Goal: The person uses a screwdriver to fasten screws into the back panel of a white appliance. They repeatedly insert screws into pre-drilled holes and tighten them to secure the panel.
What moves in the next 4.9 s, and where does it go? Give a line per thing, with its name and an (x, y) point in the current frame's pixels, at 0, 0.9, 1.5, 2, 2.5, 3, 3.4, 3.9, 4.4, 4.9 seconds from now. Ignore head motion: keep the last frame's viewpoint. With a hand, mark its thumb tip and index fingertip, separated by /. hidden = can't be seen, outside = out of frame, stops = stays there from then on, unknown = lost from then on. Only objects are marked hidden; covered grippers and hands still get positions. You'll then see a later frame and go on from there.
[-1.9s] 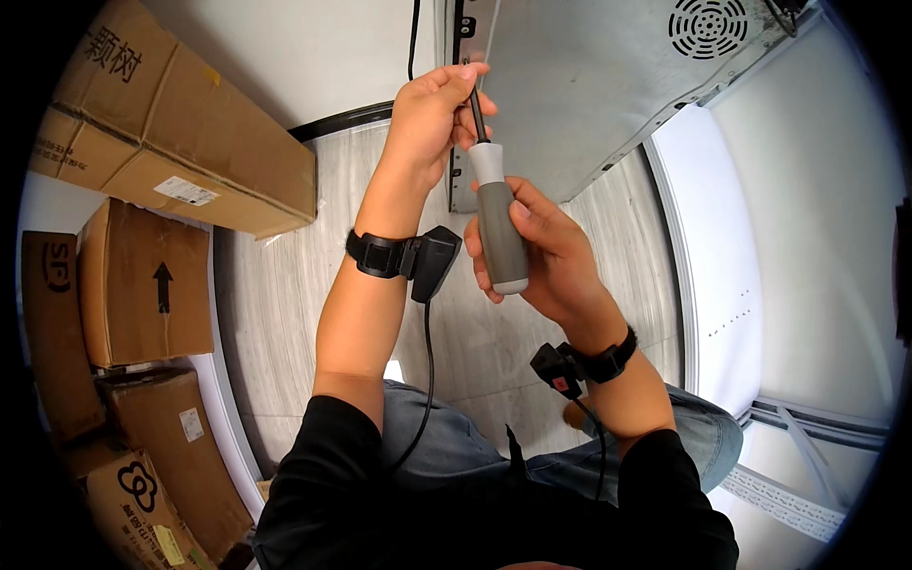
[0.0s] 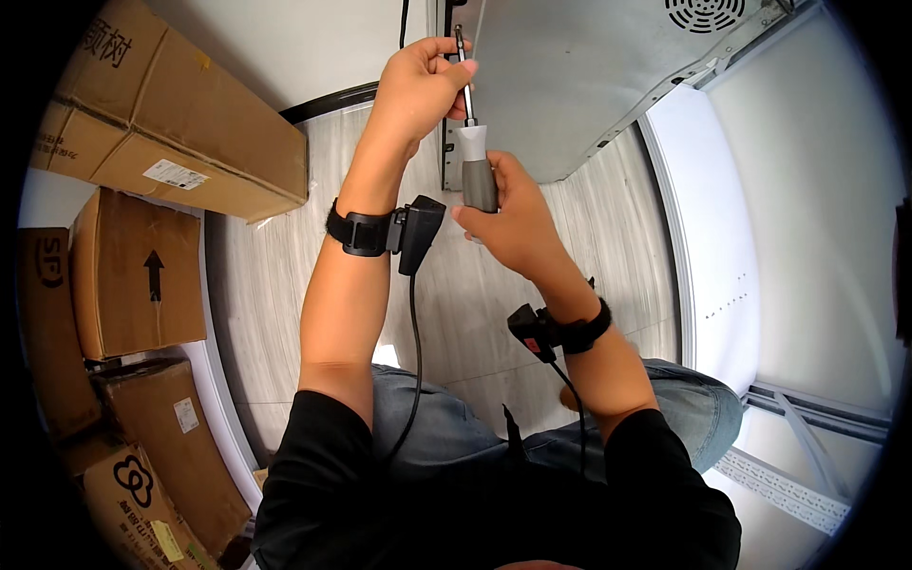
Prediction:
gray-handled screwdriver: (473, 142) (466, 141) (463, 144) (467, 149) (526, 162) (763, 198) (731, 292) (727, 304) (727, 304) (727, 269)
small metal screw: (459, 28) (457, 27) (458, 29) (457, 30) (641, 78) (754, 146) hidden hidden hidden (741, 262)
left hand: (481, 64)/(468, 51) (476, 72)/(457, 56) (466, 66)/(455, 51) (471, 67)/(457, 52) (471, 36)/(489, 49) (721, 114)/(722, 122) (729, 214)/(726, 219) (706, 247)/(707, 245) (712, 256)/(715, 256) (708, 230)/(705, 228)
right hand: (458, 209)/(474, 164) (449, 218)/(461, 180) (454, 216)/(457, 183) (462, 225)/(465, 192) (563, 229)/(533, 202) (783, 224)/(765, 221) (736, 304)/(727, 306) (729, 318)/(723, 320) (729, 317)/(723, 319) (731, 284)/(725, 286)

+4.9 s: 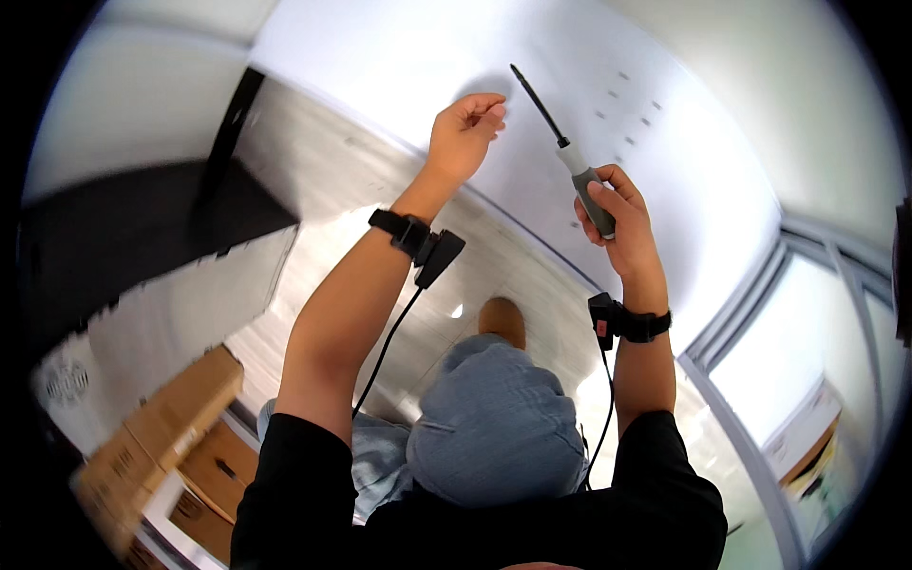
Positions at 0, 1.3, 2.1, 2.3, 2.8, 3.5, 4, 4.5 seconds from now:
gray-handled screwdriver: (570, 155) (257, 532) (252, 521) (253, 520) (253, 527) (259, 513) (263, 505) (263, 501)
small metal screw: hidden hidden (170, 471) (170, 469) (170, 464) (169, 456) (169, 442) (167, 429)
left hand: (496, 108)/(500, 100) (184, 490)/(186, 472) (177, 480)/(184, 468) (179, 478)/(184, 465) (179, 484)/(184, 470) (192, 479)/(188, 458) (204, 482)/(192, 453) (204, 486)/(192, 457)
right hand: (592, 181)/(586, 186) (276, 567)/(278, 542) (271, 552)/(268, 530) (273, 553)/(270, 533) (271, 563)/(266, 542) (297, 553)/(284, 518) (304, 540)/(293, 507) (309, 533)/(291, 496)

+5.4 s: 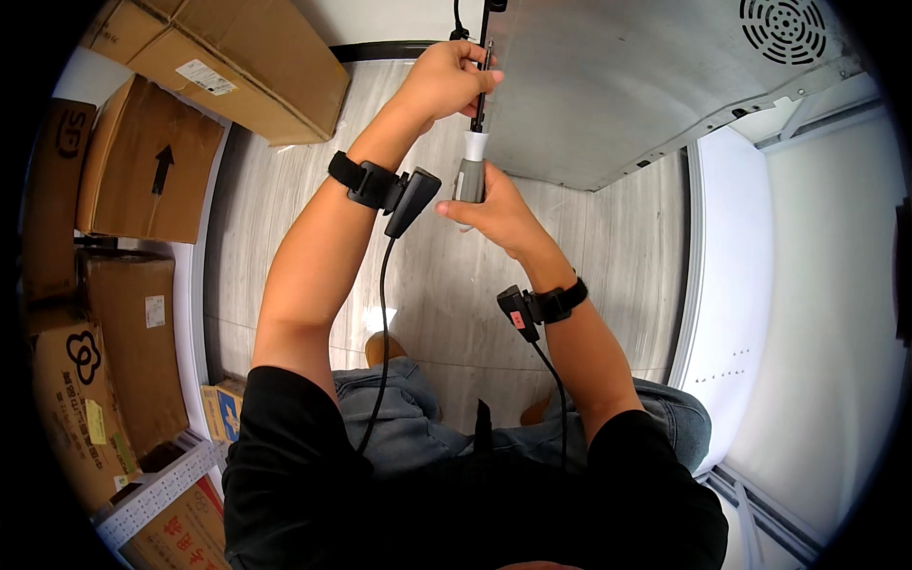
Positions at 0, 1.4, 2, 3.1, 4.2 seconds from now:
gray-handled screwdriver: (476, 142) (738, 360) (719, 400) (752, 290) (497, 261)
left hand: (503, 75)/(491, 67) (740, 277)/(736, 281) (724, 347)/(726, 348) (748, 230)/(737, 232) (528, 183)/(536, 182)
right hand: (439, 205)/(453, 179) (741, 380)/(727, 378) (713, 412)/(707, 412) (755, 318)/(744, 314) (495, 288)/(473, 287)

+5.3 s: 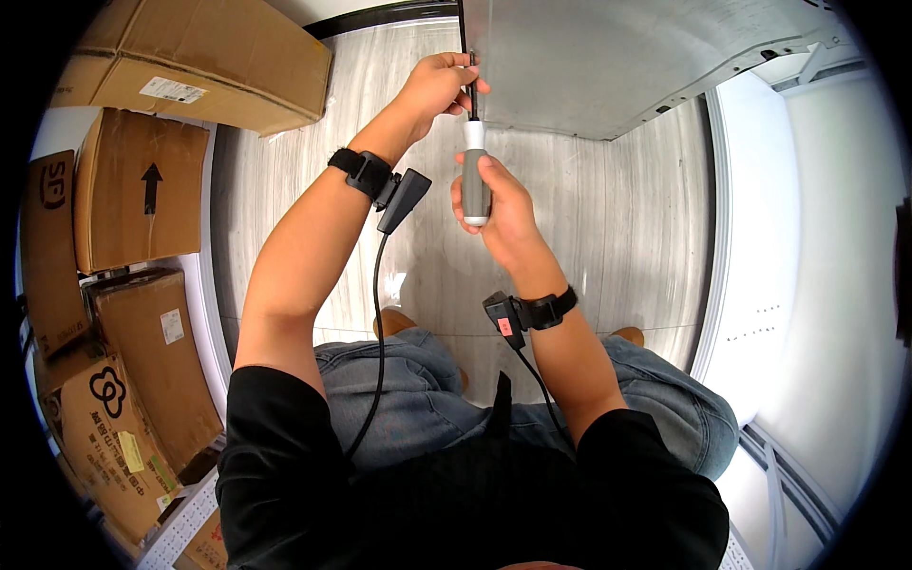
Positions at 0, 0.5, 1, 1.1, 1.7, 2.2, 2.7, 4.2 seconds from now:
gray-handled screwdriver: (475, 138) (475, 138) (466, 138) (467, 139) (470, 140) (479, 141) (478, 142) (825, 219)
small metal screw: (472, 53) (473, 53) (477, 52) (478, 51) (478, 51) (479, 51) (481, 53) (794, 118)
left hand: (473, 68)/(480, 65) (487, 78)/(473, 69) (478, 73)/(478, 66) (482, 73)/(480, 66) (481, 76)/(480, 66) (489, 73)/(478, 67) (487, 72)/(481, 67) (766, 99)/(767, 98)
right hand: (486, 156)/(459, 162) (450, 173)/(462, 179) (457, 195)/(452, 172) (454, 196)/(455, 177) (468, 198)/(459, 166) (463, 197)/(463, 170) (450, 202)/(464, 174) (850, 278)/(817, 256)

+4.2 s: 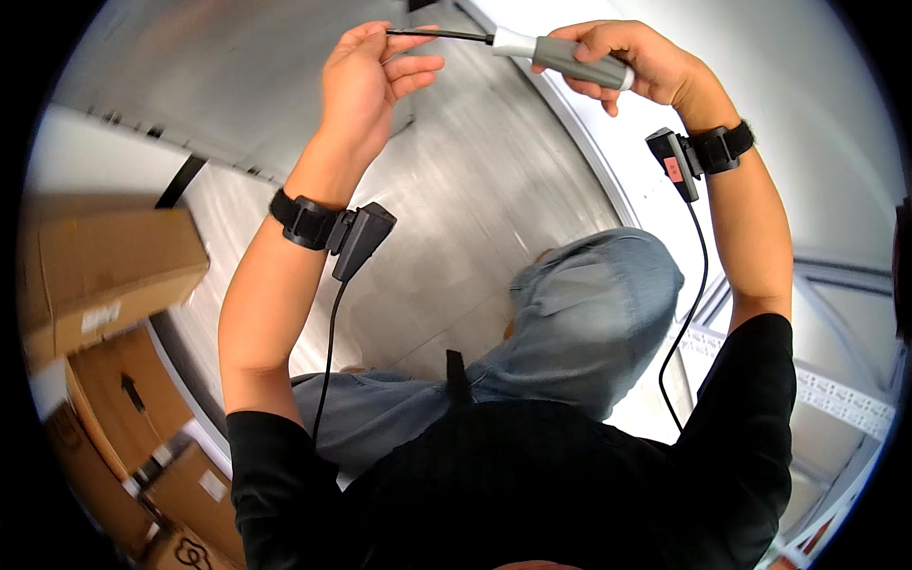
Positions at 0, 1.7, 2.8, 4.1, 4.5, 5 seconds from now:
gray-handled screwdriver: (513, 44) (604, 159) (400, 251) stops
small metal screw: (386, 30) (639, 161) hidden hidden hidden hidden
left hand: (382, 34)/(396, 26) (562, 138)/(561, 138) (369, 194)/(380, 191) (379, 183)/(390, 183) (385, 183)/(390, 185) (394, 191)/(387, 187)
right hand: (578, 55)/(544, 74) (621, 169)/(604, 177) (407, 268)/(408, 277) (422, 258)/(401, 270) (420, 259)/(404, 272) (393, 279)/(409, 272)

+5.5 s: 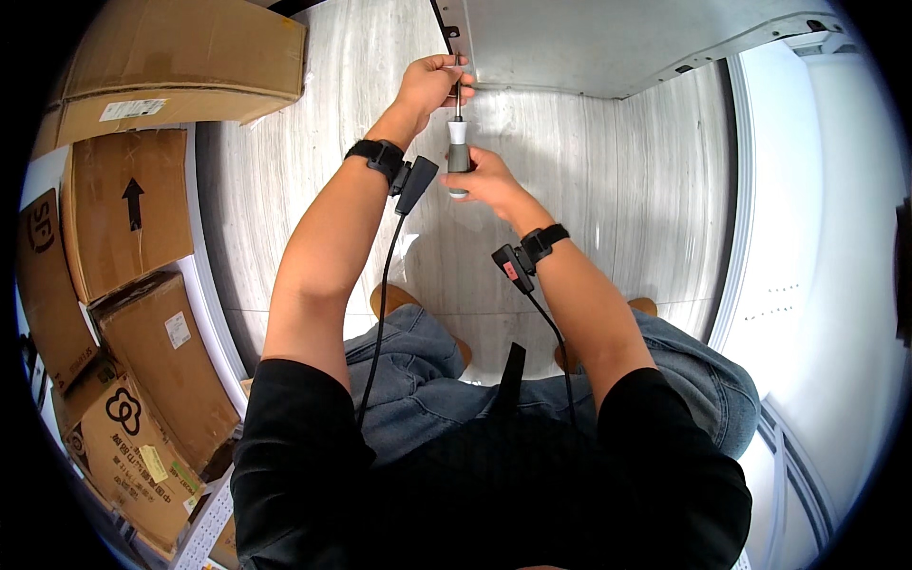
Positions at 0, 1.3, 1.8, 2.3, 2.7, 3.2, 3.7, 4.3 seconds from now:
small metal screw: (459, 54) (455, 57) (451, 61) (447, 65) stops
left hand: (466, 68)/(467, 65) (458, 69)/(463, 66) (453, 60)/(461, 72) (456, 69)/(459, 74) (459, 75)/(454, 74) (444, 67)/(450, 75) (436, 66)/(452, 71) (435, 67)/(453, 72)
right hand: (442, 178)/(447, 165) (452, 188)/(449, 164) (439, 194)/(457, 169) (445, 194)/(448, 175) (445, 194)/(449, 171) (450, 201)/(451, 177) (459, 194)/(443, 176) (468, 193)/(450, 177)

